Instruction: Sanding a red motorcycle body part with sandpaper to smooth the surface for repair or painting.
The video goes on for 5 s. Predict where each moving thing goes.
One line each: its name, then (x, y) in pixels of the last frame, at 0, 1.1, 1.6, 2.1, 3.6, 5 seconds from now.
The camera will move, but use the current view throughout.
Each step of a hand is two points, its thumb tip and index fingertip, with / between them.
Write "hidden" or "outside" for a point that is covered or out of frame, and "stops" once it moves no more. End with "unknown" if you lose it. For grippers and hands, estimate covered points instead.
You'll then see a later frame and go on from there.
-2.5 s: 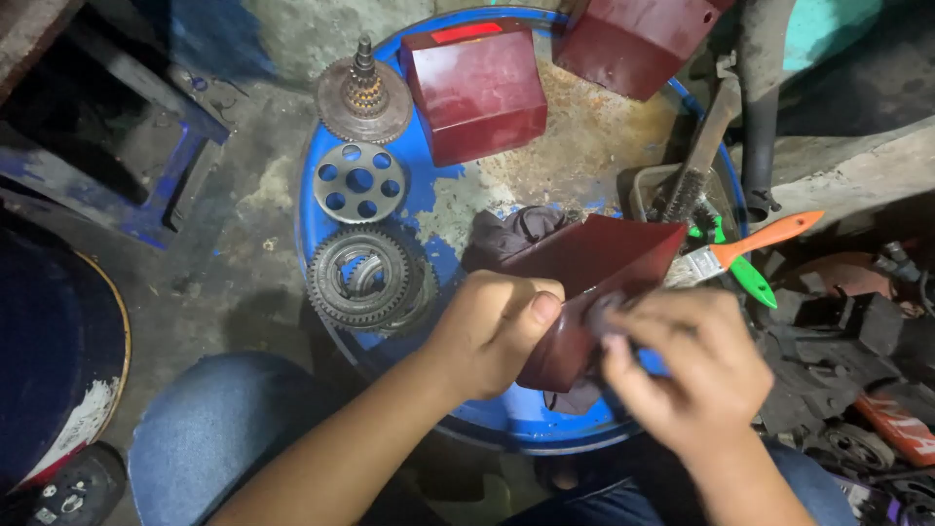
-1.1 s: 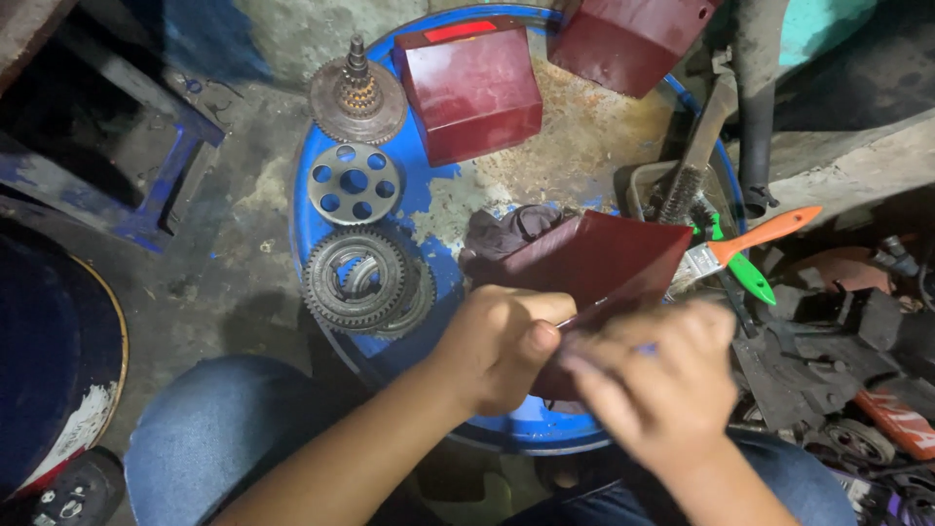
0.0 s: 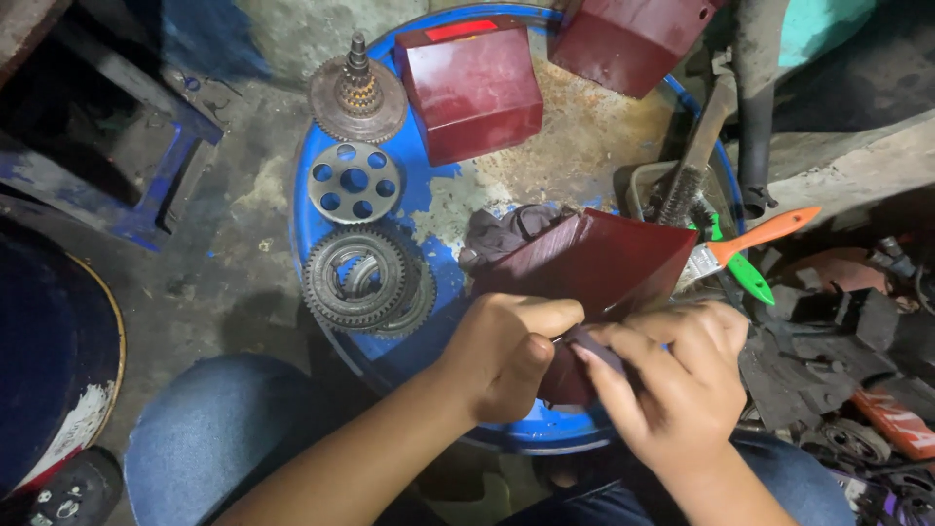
folded gray-purple sandpaper: (593, 348) (590, 377) (592, 382) (654, 323) (705, 270) hidden
left hand: (546, 346)/(539, 354) (568, 353)/(544, 359) (570, 345)/(538, 360) (568, 342)/(531, 354) (571, 353)/(520, 351) (556, 320)/(526, 348)
right hand: (585, 349)/(596, 332) (588, 385)/(595, 362) (584, 382)/(584, 368) (655, 292)/(666, 294) (722, 248)/(725, 257) (557, 401)/(559, 383)

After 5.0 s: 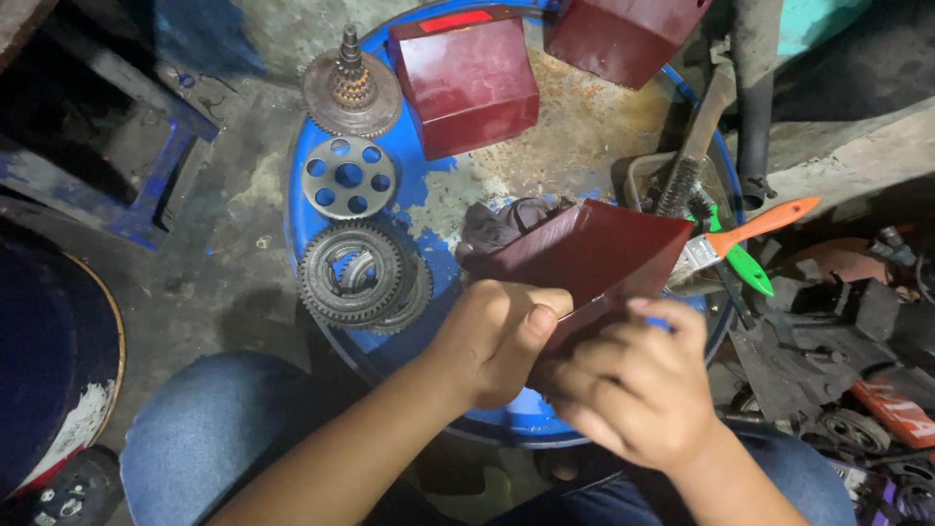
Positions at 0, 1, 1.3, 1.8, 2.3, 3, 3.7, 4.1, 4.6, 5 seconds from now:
dark red angular body part: (592, 272) (587, 274) (589, 267) (583, 275) (578, 266) (580, 267) (590, 277) (580, 262) stops
folded gray-purple sandpaper: hidden (657, 300) (576, 359) (657, 286) (577, 321) (623, 274) (671, 246) (581, 311) (562, 336) (562, 322)
left hand: (551, 314)/(523, 343) (561, 320)/(523, 348) (559, 316)/(521, 345) (558, 305)/(518, 339) (510, 257)/(499, 311) (548, 291)/(512, 326) (574, 319)/(522, 347) (523, 266)/(511, 319) (517, 267)/(500, 316) (525, 268)/(506, 316)
right hand: (554, 395)/(557, 377) (648, 281)/(658, 285) (573, 362)/(576, 352) (653, 277)/(661, 277) (558, 386)/(552, 350) (639, 291)/(632, 288) (689, 262)/(680, 257) (578, 357)/(579, 338) (528, 399)/(504, 389) (537, 376)/(522, 367)

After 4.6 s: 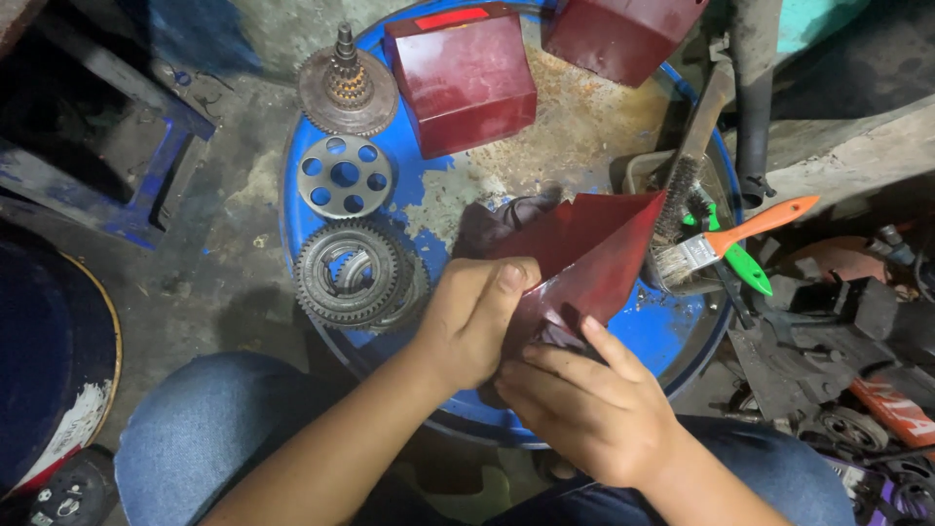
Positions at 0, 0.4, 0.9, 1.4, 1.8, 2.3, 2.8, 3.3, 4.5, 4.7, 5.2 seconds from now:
folded gray-purple sandpaper: (561, 336) (562, 322) (559, 321) (600, 287) (630, 252) (579, 305) (571, 291) (577, 292) (626, 278) (618, 288) (635, 288)
left hand: (516, 267)/(498, 317) (524, 268)/(505, 317) (524, 265)/(510, 318) (537, 280)/(509, 322) (554, 300)/(509, 330) (517, 266)/(504, 319) (515, 295)/(516, 329) (518, 288)/(511, 325) (548, 302)/(517, 335) (545, 287)/(515, 335) (569, 312)/(519, 342)
right hand: (527, 400)/(503, 389) (536, 377)/(521, 367) (536, 377)/(531, 372) (610, 327)/(595, 299) (644, 271)/(633, 251) (554, 391)/(545, 364) (552, 360)/(540, 335) (565, 371)/(543, 345) (628, 284)/(632, 274) (620, 300)/(620, 289) (633, 292)/(635, 279)

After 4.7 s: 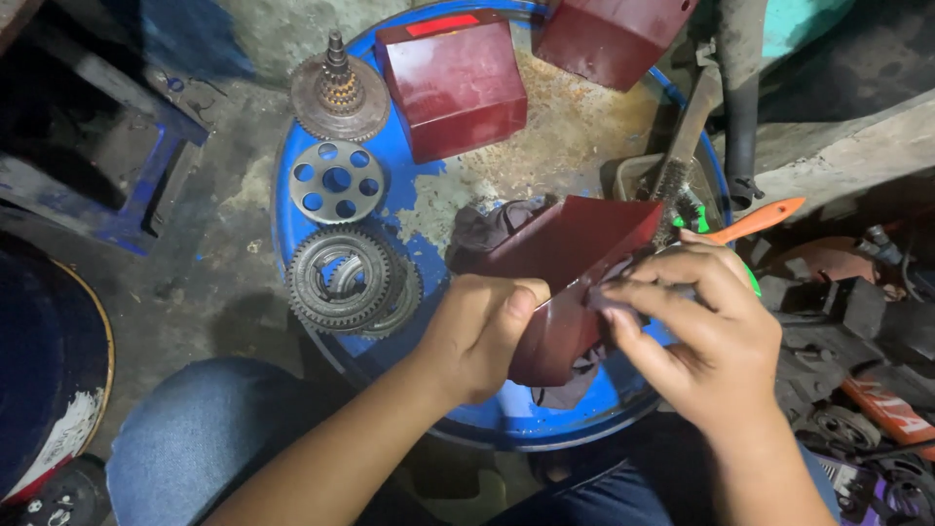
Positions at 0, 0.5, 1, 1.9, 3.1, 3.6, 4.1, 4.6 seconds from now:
folded gray-purple sandpaper: (606, 291) (623, 291) (598, 311) (604, 310) (631, 283) (683, 252) (687, 248) (575, 302)
left hand: (532, 291)/(505, 339) (557, 316)/(510, 346) (528, 282)/(496, 334) (538, 286)/(496, 333) (567, 323)/(527, 356) (583, 348)/(530, 366) (582, 348)/(535, 371) (507, 269)/(481, 317)
right hand: (609, 303)/(608, 293) (621, 295)/(623, 282) (598, 339)/(589, 331) (607, 344)/(596, 337) (628, 283)/(631, 278) (681, 247)/(690, 244) (689, 243)/(694, 237) (556, 365)/(547, 348)

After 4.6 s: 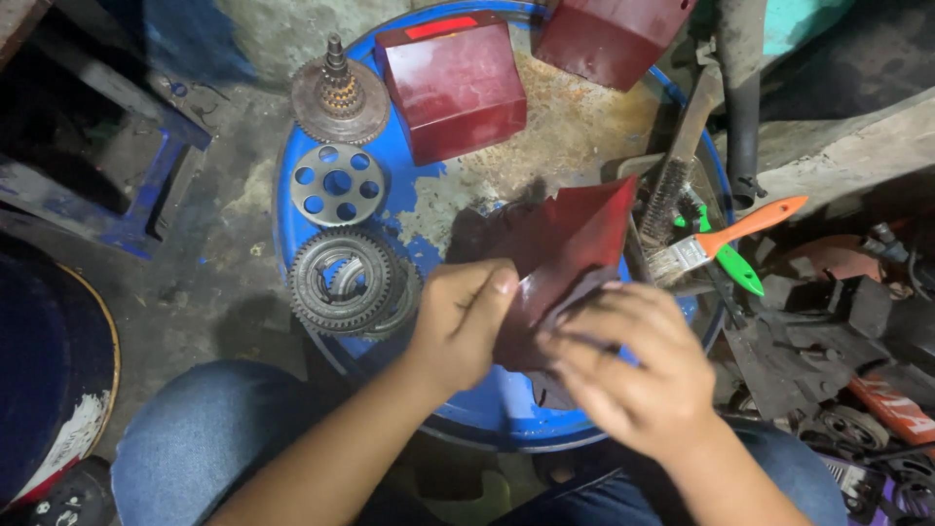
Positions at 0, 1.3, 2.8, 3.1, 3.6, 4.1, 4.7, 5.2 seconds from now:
folded gray-purple sandpaper: (576, 302) (553, 324) (630, 252) (638, 237) (567, 300) (626, 290) (537, 380) (631, 285)
left hand: (507, 271)/(481, 318) (496, 284)/(483, 329) (541, 313)/(496, 340) (536, 304)/(503, 344) (501, 271)/(474, 316) (548, 312)/(513, 344) (505, 272)/(471, 316) (549, 310)/(517, 344)
right hand: (556, 366)/(548, 348) (524, 405)/(503, 380) (644, 263)/(632, 241) (633, 275)/(622, 245) (562, 356)/(555, 326) (620, 289)/(629, 271) (544, 395)/(535, 367) (629, 281)/(638, 272)

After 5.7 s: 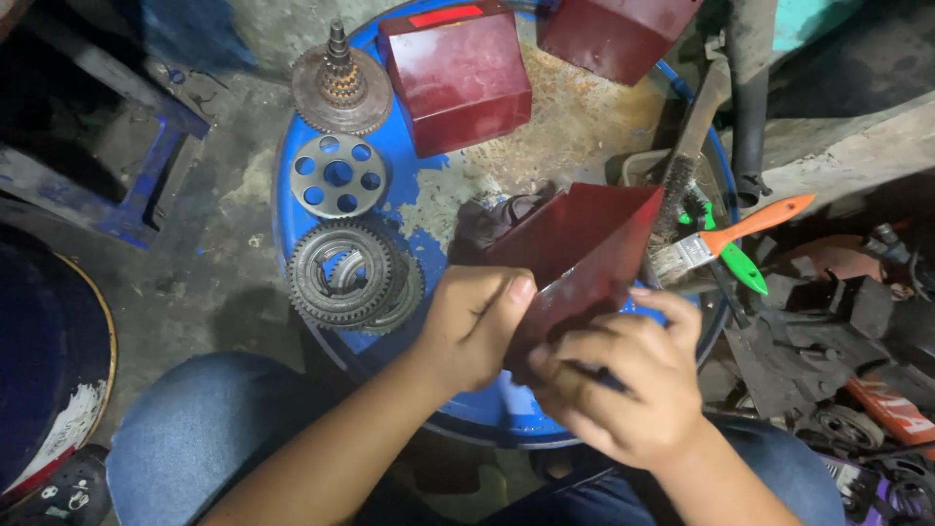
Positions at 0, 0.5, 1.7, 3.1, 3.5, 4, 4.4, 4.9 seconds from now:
folded gray-purple sandpaper: (541, 365) (643, 279) (615, 289) (561, 352) (576, 326) (572, 333) (566, 355) (568, 354)
left hand: (526, 280)/(493, 329) (545, 294)/(501, 334) (541, 293)/(499, 334) (511, 302)/(525, 343) (524, 317)/(509, 339) (525, 319)/(510, 343) (528, 316)/(515, 345) (529, 312)/(514, 344)
right hand: (544, 386)/(536, 370) (644, 274)/(646, 262) (612, 299)/(611, 286) (527, 386)/(519, 371) (576, 327)/(578, 315) (567, 337)/(568, 320) (552, 362)/(554, 337) (555, 356)/(558, 336)

